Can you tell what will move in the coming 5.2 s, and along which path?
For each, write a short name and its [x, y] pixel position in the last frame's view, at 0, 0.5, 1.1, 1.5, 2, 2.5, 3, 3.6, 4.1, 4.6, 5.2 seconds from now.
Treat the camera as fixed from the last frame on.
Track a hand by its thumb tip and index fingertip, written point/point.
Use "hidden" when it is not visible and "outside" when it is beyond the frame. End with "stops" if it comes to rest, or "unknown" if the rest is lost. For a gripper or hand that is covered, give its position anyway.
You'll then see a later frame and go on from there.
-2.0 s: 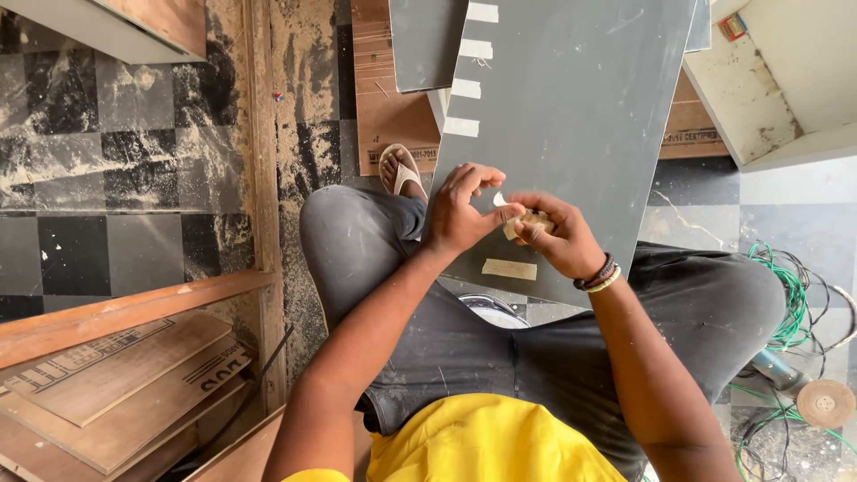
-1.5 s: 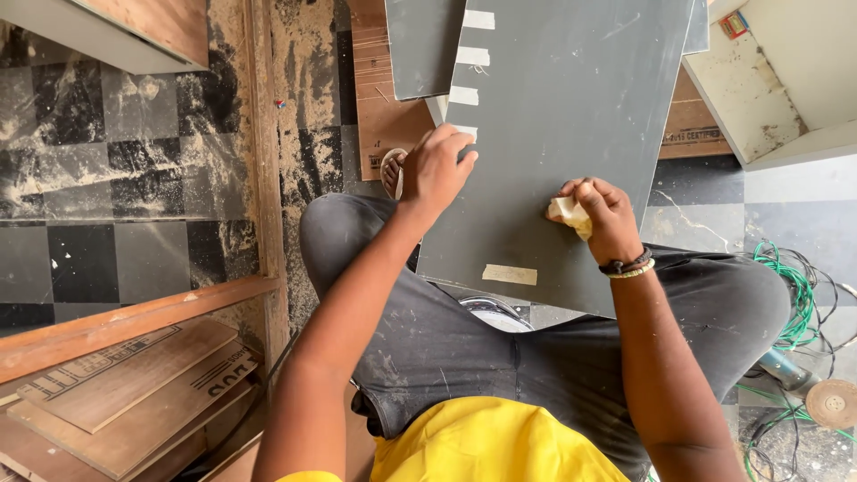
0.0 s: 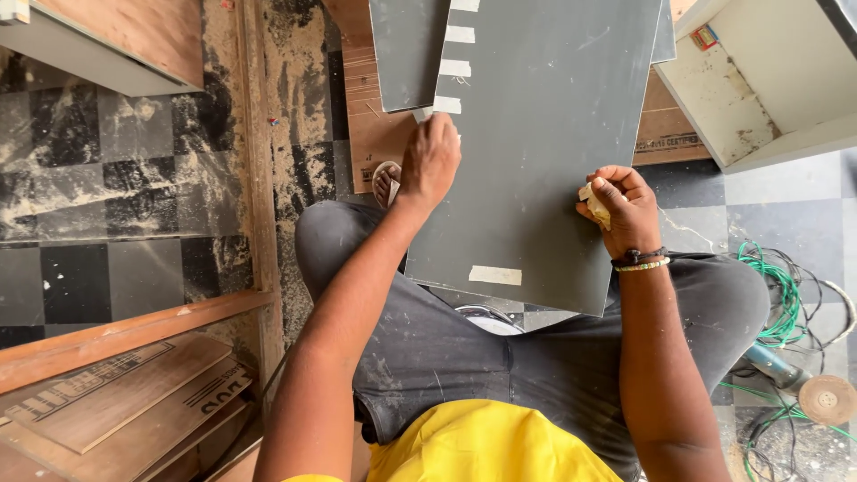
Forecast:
long grey laminated panel: [538, 145] [531, 156] [540, 161] [533, 151] [533, 151] [544, 122] [571, 98] [600, 107] [606, 109] [607, 112] [603, 106]
crumpled wad of masking tape: [595, 205] [600, 202] [603, 203] [520, 244] [524, 251] [650, 223] [645, 293] [575, 247] [574, 219] stops
strip of masking tape: [426, 116] [415, 144] [440, 171] [461, 196] [505, 233] hidden hidden hidden hidden hidden hidden
strip of masking tape: [447, 104] [447, 104] [447, 104] [447, 104] [447, 104] [447, 104] [447, 104] [447, 104] [528, 118] [536, 116] [495, 121]
left hand: [451, 133]/[447, 131] [388, 151]/[406, 147] [438, 161]/[436, 173] [476, 190]/[453, 170] [498, 250]/[491, 191] [462, 178]/[459, 193] [493, 180]/[496, 200] [537, 195]/[530, 204] [518, 135]/[523, 116] [518, 134]/[519, 128] [493, 125]/[485, 136]
right hand: [598, 179]/[600, 174] [604, 177]/[605, 171] [609, 181]/[610, 173] [515, 235]/[511, 190] [520, 249]/[510, 240] [658, 191]/[650, 197] [667, 265]/[647, 277] [581, 221]/[571, 218] [583, 194]/[573, 189] stops

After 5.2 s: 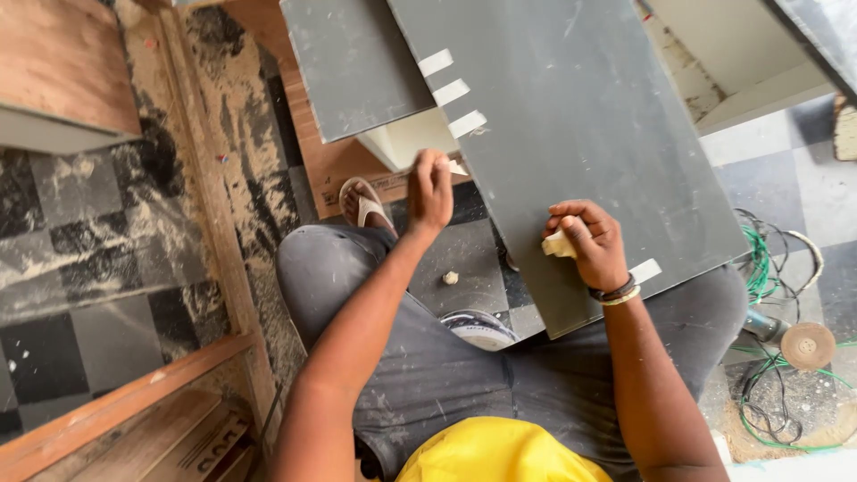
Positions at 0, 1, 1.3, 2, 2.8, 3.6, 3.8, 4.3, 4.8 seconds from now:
long grey laminated panel: [562, 127] [593, 112] [593, 112] [593, 112] [593, 112] [593, 112] [593, 112] [593, 112] [603, 99]
crumpled wad of masking tape: [558, 244] [501, 242] [493, 214] [450, 182] [446, 161] [432, 152] [440, 175] [481, 232] [529, 204]
strip of masking tape: [467, 125] [467, 125] [467, 125] [474, 131] [481, 123] [458, 193] [423, 236] [501, 249] hidden
left hand: [456, 157]/[450, 168] [507, 236]/[508, 194] [499, 211]/[518, 193] [455, 142]/[458, 169] [460, 146]/[456, 164] [448, 142]/[445, 150] [451, 160]/[454, 161] [504, 236]/[513, 228] [561, 174]/[552, 175]
right hand: [564, 218]/[554, 213] [510, 214]/[502, 185] [503, 182]/[499, 169] [481, 155]/[502, 117] [507, 104]/[513, 104] [459, 213]/[467, 204] [446, 250]/[453, 253] [515, 242]/[507, 234] [652, 195]/[644, 187]

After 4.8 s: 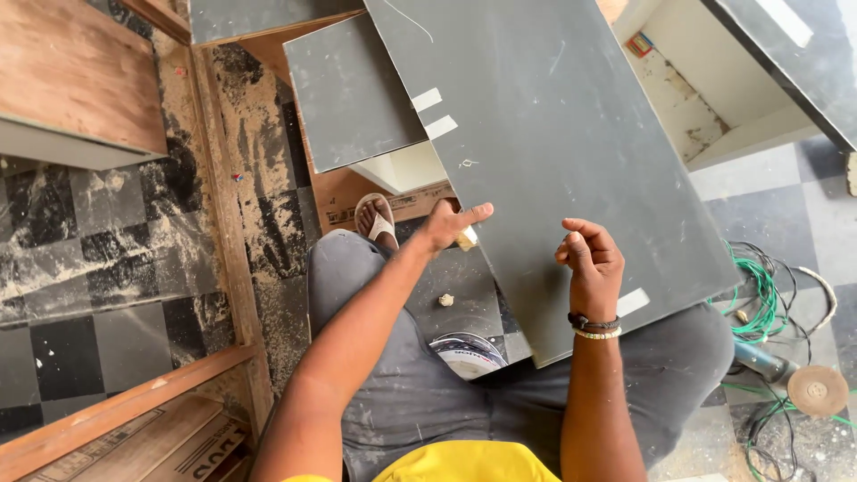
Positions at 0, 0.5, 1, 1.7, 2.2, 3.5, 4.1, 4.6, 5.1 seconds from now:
long grey laminated panel: [542, 134] [574, 90] [584, 79] [456, 92] [438, 98] [424, 110] [429, 105] [434, 90] [429, 94]
crumpled wad of masking tape: [465, 238] [527, 218] [529, 196] [485, 253] [488, 247] [443, 229] [442, 231] [446, 223] [443, 244]
strip of masking tape: [441, 126] [441, 126] [441, 126] [441, 126] [441, 126] [502, 189] [501, 187] [483, 199] hidden
left hand: [491, 210]/[489, 209] [539, 187]/[542, 189] [542, 158]/[531, 184] [495, 219]/[500, 219] [500, 216]/[504, 222] [453, 199]/[455, 206] [453, 202]/[456, 205] [454, 192]/[459, 203] [462, 231]/[458, 208]
right hand: [572, 233]/[566, 225] [751, 271]/[776, 264] [725, 250]/[729, 253] [718, 207]/[721, 223] [665, 178]/[684, 165] [472, 216]/[486, 187] [482, 186]/[490, 189] [470, 211]/[477, 215] [467, 255]/[470, 252]

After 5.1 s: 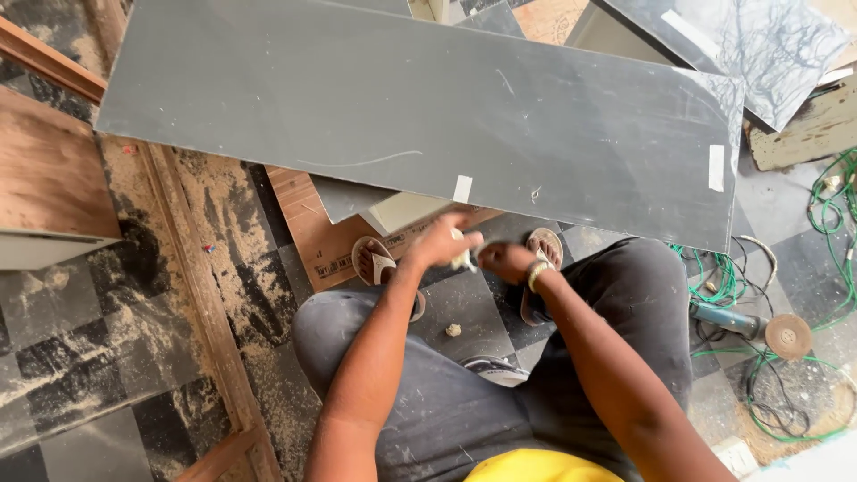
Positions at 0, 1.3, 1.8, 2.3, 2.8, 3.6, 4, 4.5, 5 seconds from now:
crumpled wad of masking tape: [461, 253] [445, 230] [446, 228] [446, 232] [449, 223] [451, 254] [457, 240] [459, 261] [496, 262]
strip of masking tape: [462, 189] [463, 189] [464, 194] [464, 206] [467, 215] [472, 230] hidden hidden hidden
left hand: [480, 236]/[468, 217] [454, 198]/[442, 207] [452, 196]/[442, 204] [455, 199]/[446, 209] [452, 199]/[445, 200] [465, 231]/[466, 223] [422, 201]/[465, 198] [431, 217]/[455, 227] [522, 274]/[518, 244]
right hand: [482, 262]/[482, 259] [470, 202]/[473, 182] [474, 183]/[478, 185] [457, 254]/[464, 241] [474, 238]/[472, 234] [483, 217]/[476, 215] [452, 258]/[458, 228] [471, 237]/[452, 226] [531, 216]/[526, 205]

